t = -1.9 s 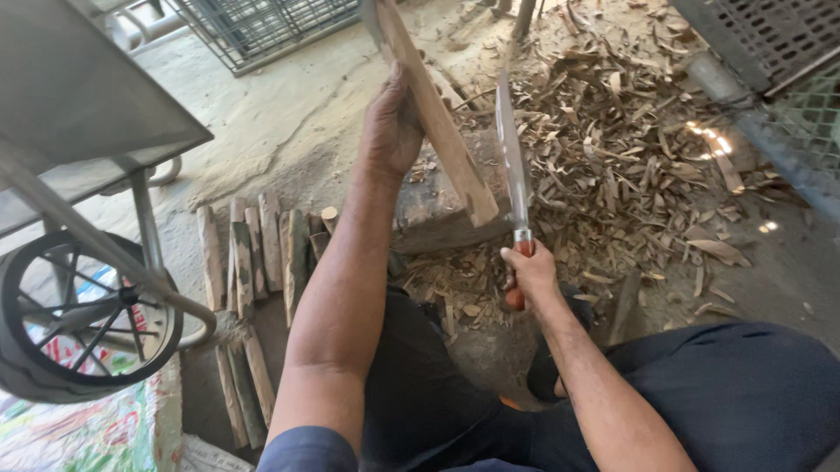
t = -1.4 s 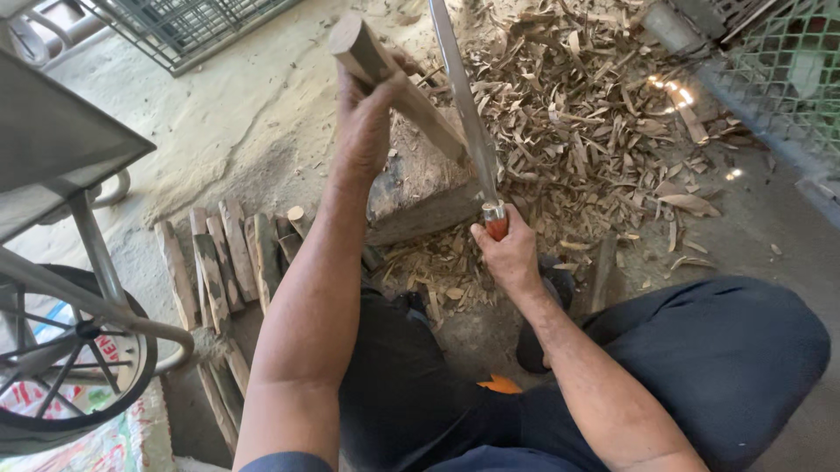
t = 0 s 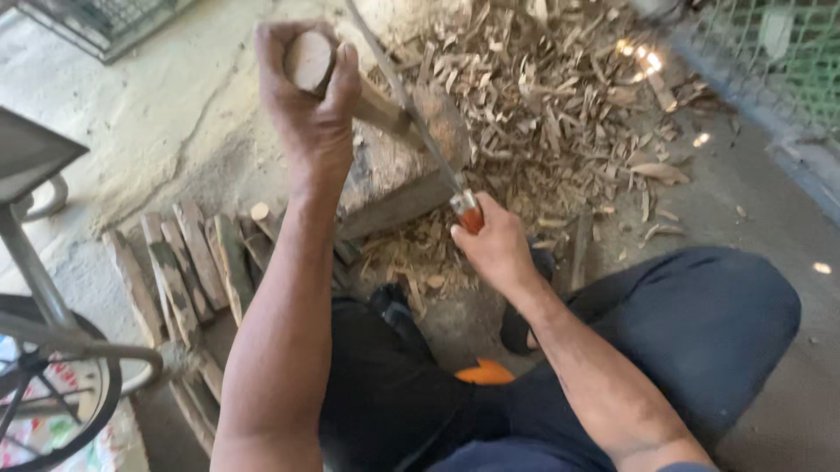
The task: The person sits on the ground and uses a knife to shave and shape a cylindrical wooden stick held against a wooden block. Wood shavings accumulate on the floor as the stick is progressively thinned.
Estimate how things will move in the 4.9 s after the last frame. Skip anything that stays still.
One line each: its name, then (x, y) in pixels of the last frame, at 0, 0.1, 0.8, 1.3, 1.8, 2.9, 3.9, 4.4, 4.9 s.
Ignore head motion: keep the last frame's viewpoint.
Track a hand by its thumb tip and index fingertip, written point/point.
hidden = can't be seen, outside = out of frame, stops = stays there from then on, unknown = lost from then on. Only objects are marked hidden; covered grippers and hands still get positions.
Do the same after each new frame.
shaved wooden stick: (365, 100) (362, 98) (361, 102) (368, 106) (360, 105) (355, 102) (376, 111) stops
long knife with red-brown handle: (417, 121) (422, 124) (426, 127) (423, 124) (458, 114) (427, 110) (440, 129) (436, 127) (448, 121)
left hand: (348, 51)/(315, 37) (348, 45)/(310, 27) (344, 55)/(302, 31) (352, 47)/(315, 37) (334, 54)/(300, 40) (319, 44)/(275, 33) (346, 50)/(320, 48) (353, 49)/(322, 43) (349, 53)/(298, 25)
right hand: (454, 228)/(466, 212) (454, 226)/(469, 206) (448, 220)/(457, 206) (449, 224)/(457, 202) (465, 210)/(474, 202) (461, 216)/(468, 201) (454, 223)/(462, 213) (460, 223)/(461, 202) (470, 207)/(478, 201)

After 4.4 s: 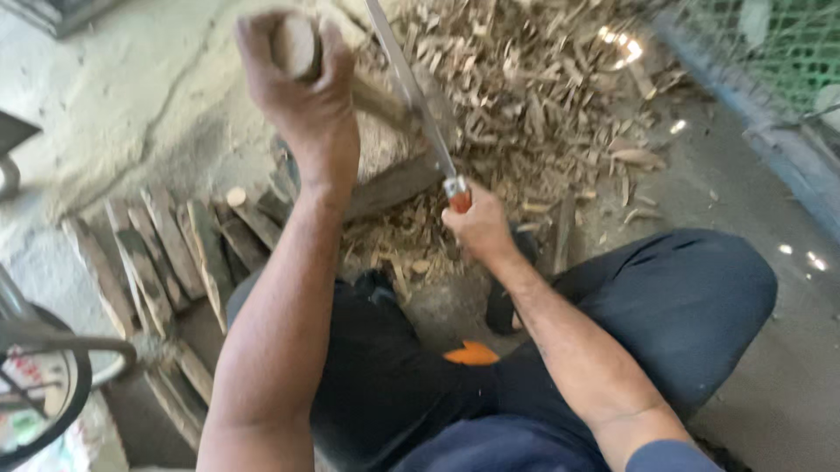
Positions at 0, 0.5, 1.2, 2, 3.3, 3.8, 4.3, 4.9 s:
shaved wooden stick: (361, 94) (362, 94) (353, 93) (347, 93) (346, 89) (336, 93) (346, 100) (340, 93)
long knife with red-brown handle: (420, 111) (432, 105) (405, 93) (392, 93) (426, 105) (393, 83) (363, 86) (368, 90)
left hand: (335, 26)/(302, 17) (331, 29)/outside (310, 38)/(302, 41) (311, 42)/(283, 38) (274, 39)/(276, 29) (284, 46)/(274, 39) (290, 52)/(291, 51) (281, 53)/(290, 49)
right hand: (445, 209)/(446, 188) (455, 193)/(463, 188) (445, 204)/(456, 195) (437, 207)/(442, 187) (449, 209)/(458, 195) (431, 210)/(443, 200) (422, 214)/(429, 203) (426, 220)/(439, 218)

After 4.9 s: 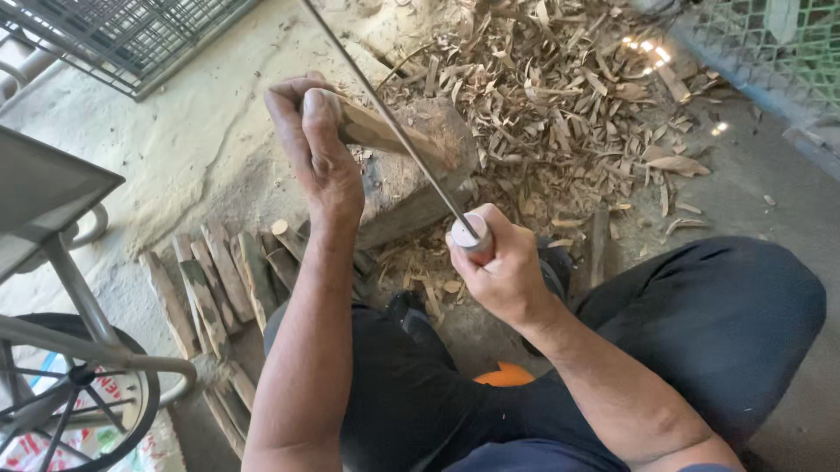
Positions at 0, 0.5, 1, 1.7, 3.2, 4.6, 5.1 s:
long knife with red-brown handle: (391, 123) (416, 126) (410, 133) (452, 126) (430, 138) (455, 126) (455, 144)
left hand: (312, 99)/(320, 94) (316, 90)/(323, 90) (314, 92)/(323, 90) (313, 90)/(322, 96) (306, 73)/(309, 63) (304, 68)/(306, 55) (260, 70)/(267, 60)
right hand: (452, 241)/(465, 238) (458, 233)/(472, 232) (462, 226)/(472, 221) (475, 224)/(488, 219) (472, 227)/(473, 215) (480, 221)/(485, 215) (476, 235)/(483, 228)

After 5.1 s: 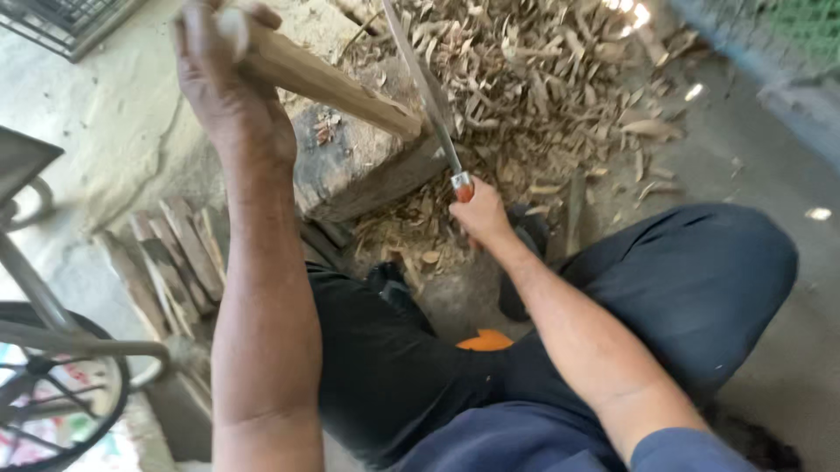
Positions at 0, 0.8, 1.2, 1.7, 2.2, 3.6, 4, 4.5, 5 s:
shaved wooden stick: (322, 81) (328, 89) (337, 87) (332, 85) (339, 84) (349, 83) (346, 80) (337, 81) (316, 24)
long knife with red-brown handle: (430, 108) (406, 103) (396, 91) (393, 97) (414, 116) (419, 97) (431, 109) (434, 108) (431, 93)
left hand: (206, 17)/(215, 6) (255, 34)/(252, 36) (270, 42)/(268, 33) (283, 40)/(272, 31) (284, 33)/(273, 33) (315, 33)/(282, 14) (301, 23)/(261, 1) (299, 36)/(263, 3) (344, 27)/(322, 7)
right hand: (454, 203)/(461, 195) (430, 189)/(440, 183) (438, 187)/(446, 182) (439, 192)/(442, 187) (447, 195)/(453, 185) (449, 189)/(451, 168) (450, 189)/(454, 177) (450, 192)/(456, 188) (448, 188)/(456, 183)

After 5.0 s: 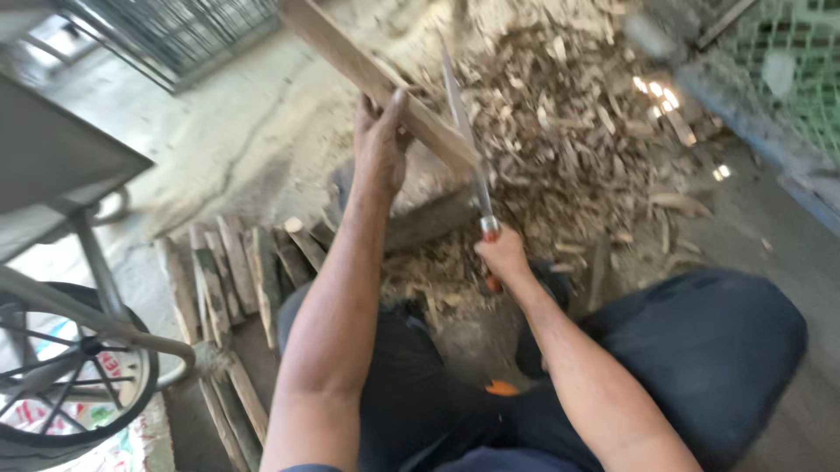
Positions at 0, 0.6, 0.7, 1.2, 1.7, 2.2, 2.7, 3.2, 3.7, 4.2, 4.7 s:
shaved wooden stick: (381, 87) (366, 69) (371, 68) (384, 76) (390, 84) (403, 119) (414, 132) (408, 128) (414, 126) (417, 125) (402, 115)
long knife with red-brown handle: (470, 151) (478, 163) (478, 161) (481, 157) (477, 159) (460, 131) (484, 139) (497, 138) (495, 141) (467, 166) (456, 164)
left hand: (404, 91)/(388, 74) (366, 79)/(368, 55) (362, 77)/(370, 53) (360, 76)/(377, 45) (393, 86)/(384, 59) (399, 81)/(349, 53) (396, 79)/(342, 57) (396, 82)/(336, 64) (403, 91)/(327, 79) (405, 86)/(320, 85) (386, 79)/(301, 84)
right hand: (475, 238)/(484, 234) (476, 238)/(484, 235) (476, 237)/(485, 234) (479, 238)/(487, 233) (481, 236)/(490, 230) (479, 230)/(493, 220) (488, 228)/(497, 221) (489, 226)/(499, 228) (485, 225)/(494, 225) (481, 234)/(485, 226) (473, 244)/(479, 228)

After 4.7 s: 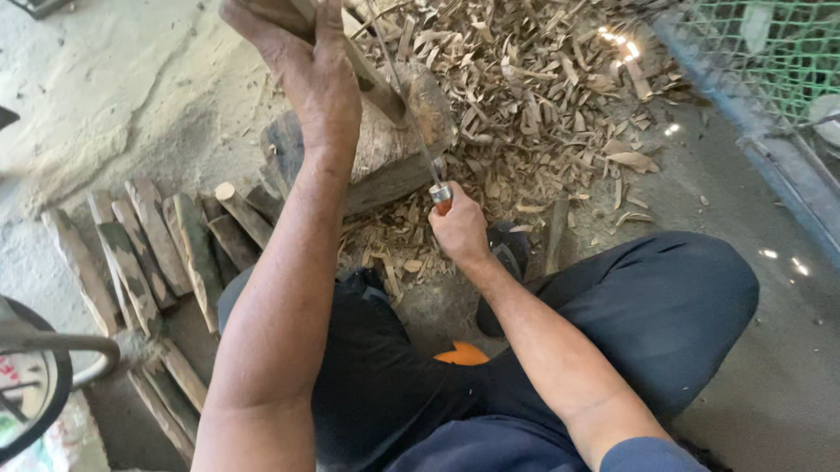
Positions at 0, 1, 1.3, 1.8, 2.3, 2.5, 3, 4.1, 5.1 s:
shaved wooden stick: (349, 58) (327, 60) (323, 61) (322, 62) (310, 69) (314, 69) (329, 77) (369, 59) (309, 64)
long knife with red-brown handle: (412, 118) (428, 133) (426, 96) (421, 104) (428, 114) (411, 107) (431, 132) (425, 121) (422, 114)
left hand: (326, 9)/(214, 10) (305, 27)/outside (302, 18)/outside (296, 11)/outside (279, 20)/(175, 27) (284, 20)/(169, 7) (302, 16)/(190, 12) (387, 70)/(339, 28) (328, 103)/(290, 28)
right hand: (432, 206)/(439, 189) (444, 200)/(447, 187) (438, 195)/(446, 183) (435, 198)/(444, 179) (441, 194)/(447, 187) (440, 207)/(449, 194) (440, 205)/(452, 187) (425, 208)/(436, 200) (417, 197)/(430, 193)

